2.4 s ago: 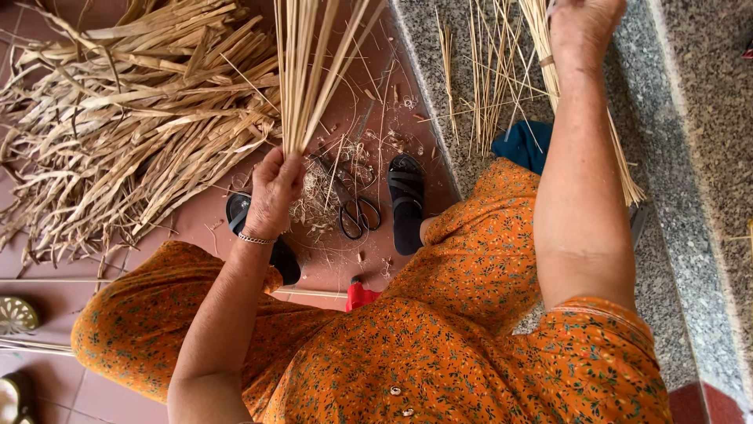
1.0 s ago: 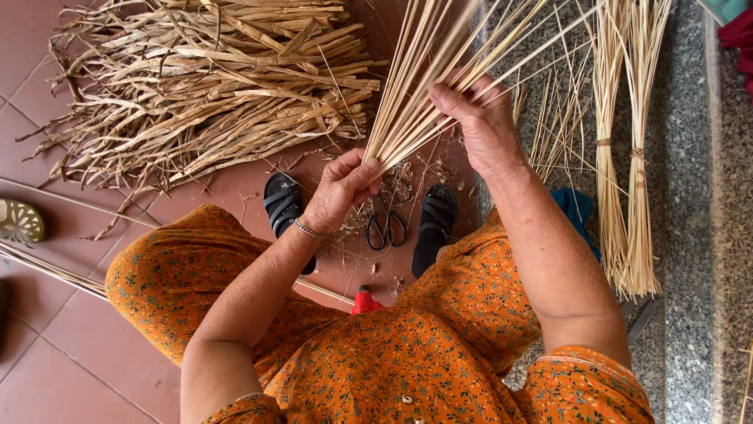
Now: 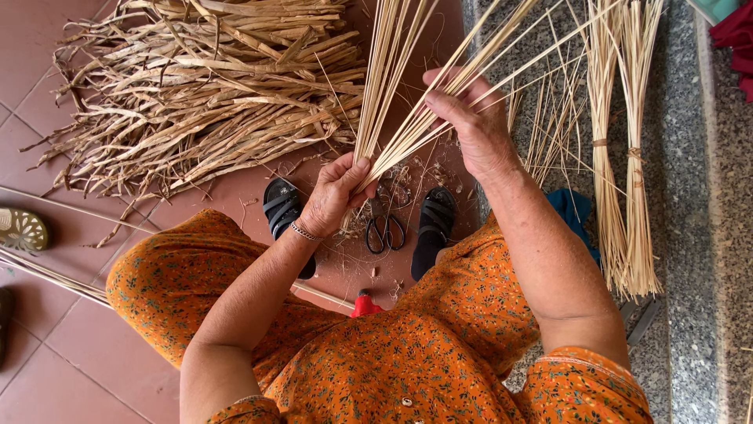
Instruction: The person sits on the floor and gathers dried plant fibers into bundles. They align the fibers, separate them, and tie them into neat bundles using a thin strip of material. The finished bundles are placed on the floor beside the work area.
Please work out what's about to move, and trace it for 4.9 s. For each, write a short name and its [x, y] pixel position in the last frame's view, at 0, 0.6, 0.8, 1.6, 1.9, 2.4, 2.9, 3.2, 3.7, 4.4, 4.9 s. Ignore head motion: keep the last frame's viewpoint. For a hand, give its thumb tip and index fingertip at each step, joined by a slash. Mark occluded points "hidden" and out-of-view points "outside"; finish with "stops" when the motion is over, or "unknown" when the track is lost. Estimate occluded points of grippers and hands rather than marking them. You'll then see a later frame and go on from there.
bundle of long pale sticks: [406, 88] [406, 84] [399, 68] [414, 82] [411, 82] [415, 87] [383, 83] [394, 89] [402, 92] [349, 73] [324, 66]
few thin pale sticks: hidden hidden hidden hidden hidden [494, 83] [555, 121] [583, 131] hidden hidden hidden
left hand: [364, 160]/[375, 171] [367, 163]/[373, 169] [359, 157]/[363, 158] [368, 171]/[374, 166] [364, 164]/[371, 163] [365, 167]/[371, 164] [351, 157]/[351, 167] [358, 160]/[358, 171] [365, 163]/[369, 169] [333, 138]/[339, 151] [314, 139]/[323, 150]
right hand: [431, 99]/[433, 85] [435, 98]/[440, 99] [423, 132]/[423, 139] [430, 85]/[426, 88] [431, 90]/[429, 95] [559, 44]/[549, 51] [651, 62]/[640, 67] [640, 65]/[642, 73] [448, 134]/[447, 101] [450, 103]/[451, 96] [447, 85]/[448, 72]

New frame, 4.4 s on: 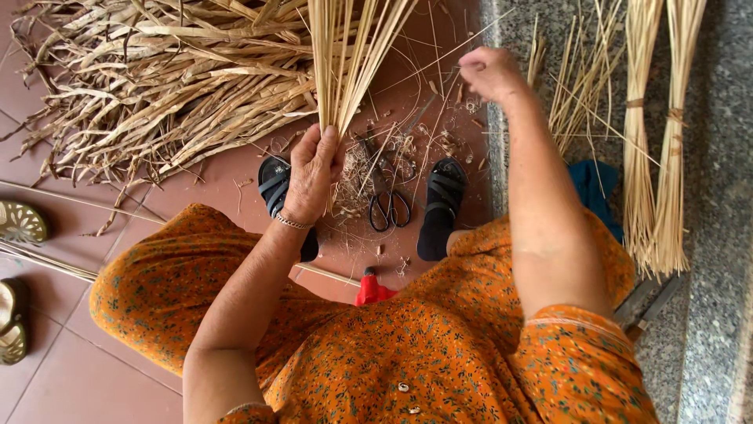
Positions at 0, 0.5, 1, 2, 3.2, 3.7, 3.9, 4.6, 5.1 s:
bundle of long pale sticks: [345, 53] [316, 45] [311, 71] [299, 30] [261, 60] [300, 97] [302, 86] [292, 111] [293, 112]
single thin pale stick: [453, 49] [446, 59] [553, 99] hidden hidden hidden hidden hidden hidden
thin pale stick pieces: hidden hidden hidden [456, 55] [368, 70] [542, 84] hidden hidden hidden
left hand: [331, 130]/[339, 144] [311, 131]/[322, 142] [305, 137]/[318, 141] [305, 108]/[319, 110] [269, 110]/[284, 118] [300, 118]/[316, 119] [302, 115]/[317, 119] [292, 123]/[310, 121] [292, 125]/[309, 127]
right hand: [461, 73]/[462, 64] [457, 51]/[458, 35] [563, 51]/[572, 45] [454, 71]/[457, 71] [368, 45]/[368, 52] [555, 51]/[555, 58] [581, 74]/[587, 70] [376, 182]/[384, 191] [401, 188]/[401, 191]

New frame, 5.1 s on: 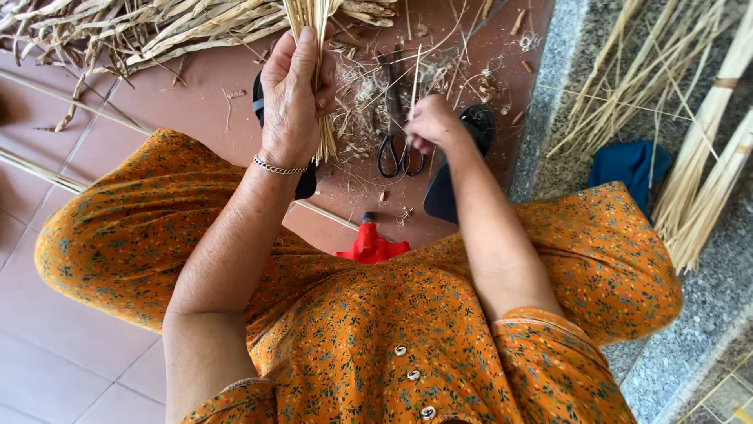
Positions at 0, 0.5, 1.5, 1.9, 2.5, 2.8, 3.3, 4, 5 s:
bundle of long pale sticks: [308, 14] [323, 4] [367, 19] [395, 12] outside outside outside [364, 19] [339, 4]
loose bunch of short pale sticks: [629, 82] [629, 82] [629, 82] [629, 82] [629, 82] [629, 82] [692, 76] [747, 228] [747, 228]
short thin pale stick: [415, 88] [432, 56] [441, 39] hidden hidden hidden hidden hidden hidden
left hand: [305, 34]/[326, 40] [316, 33]/[339, 41] [370, 36]/[387, 60] [391, 45]/[410, 63] [400, 47]/[412, 70] [394, 49]/[405, 72] [394, 55]/[408, 75] [362, 45]/[380, 64] [339, 54]/[362, 72]
right hand: [412, 130]/[412, 133] [474, 107]/[477, 100] [450, 53]/[437, 30] [634, 55]/[628, 63] [606, 93]/[708, 87] [577, 102]/[689, 74] [626, 105]/[643, 100] [566, 21]/[572, 28] [461, 81]/[459, 79]

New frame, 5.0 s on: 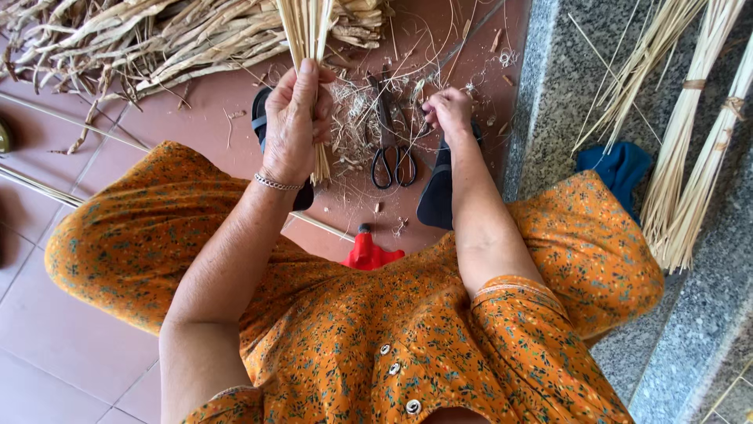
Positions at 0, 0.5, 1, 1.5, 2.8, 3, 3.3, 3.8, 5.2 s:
bundle of long pale sticks: [306, 26] [238, 9] hidden hidden [530, 47] [532, 29] [512, 27] outside [440, 122]
thin tying strip: [451, 73] [443, 85] [416, 85] [417, 83] outside outside hidden hidden [393, 106]
left hand: [307, 68]/[329, 85] [238, 35]/[265, 61] unknown
right hand: [435, 105]/[433, 103] [435, 104]/[438, 108] [438, 44]/[435, 44] [415, 80]/[415, 77] [525, 32]/[499, 37] [515, 30]/[487, 33] [419, 70]/[405, 65] [392, 85]/[374, 47] [391, 89]/[392, 87]

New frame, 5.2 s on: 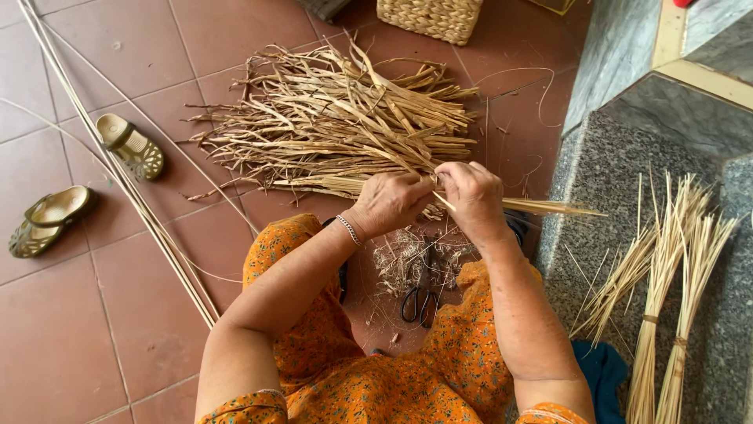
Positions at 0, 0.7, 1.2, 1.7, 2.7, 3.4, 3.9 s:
bundle of long pale sticks: [465, 200] [451, 191] [481, 115] [505, 138] [496, 141] [468, 132] [474, 124]
thin tying strip: [435, 183] [428, 184] [425, 168] [425, 166] [430, 167] [443, 165] [453, 163]
left hand: [432, 198]/[425, 195] [436, 202]/[428, 192] [421, 160]/[425, 157] [423, 164]/[423, 179] [427, 165]/[426, 170] [432, 166]/[430, 169] [427, 183]/[436, 161]
right hand: [437, 171]/[438, 170] [449, 174]/[457, 165] [434, 187]/[431, 188] [463, 166]/[444, 183] [441, 173]/[434, 185] [437, 172]/[440, 162] [443, 169]/[447, 161]

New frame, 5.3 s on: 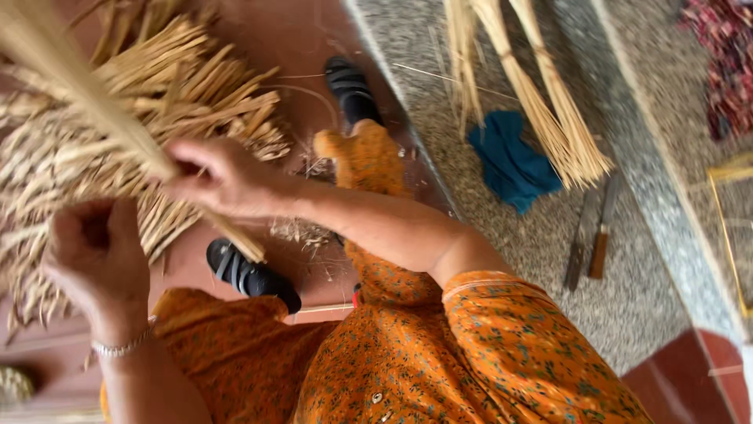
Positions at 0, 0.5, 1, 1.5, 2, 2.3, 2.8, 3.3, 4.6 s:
bundle of long pale sticks: [106, 112] [145, 146] [133, 137] [117, 162] [433, 80] [593, 39] [578, 52] [556, 43] [556, 43]
loose bunch of short pale sticks: [462, 53] [462, 53] [462, 53] [462, 53] [462, 53] [462, 53] [462, 53] [462, 53] [355, 8]
tied bundle of pale sticks: [506, 55] [506, 55] [506, 55] [506, 55] [506, 55] [506, 55] [541, 47] [514, 54] [514, 54]
left hand: [139, 204]/[136, 208] [152, 198]/[146, 204] [171, 213]/[169, 217] [167, 198]/[174, 210] [197, 203]/[200, 189] [210, 215]/[210, 200] [215, 218]/[215, 206] [216, 223]/[216, 209] [247, 207]/[246, 186]
right hand: [169, 187]/[160, 171] [167, 198]/[149, 174] [167, 199]/[150, 168] [164, 209]/[145, 189] outside [548, 82]/[565, 68] [545, 113]/[570, 79] [431, 111]/[476, 69] [381, 60]/[373, 63]

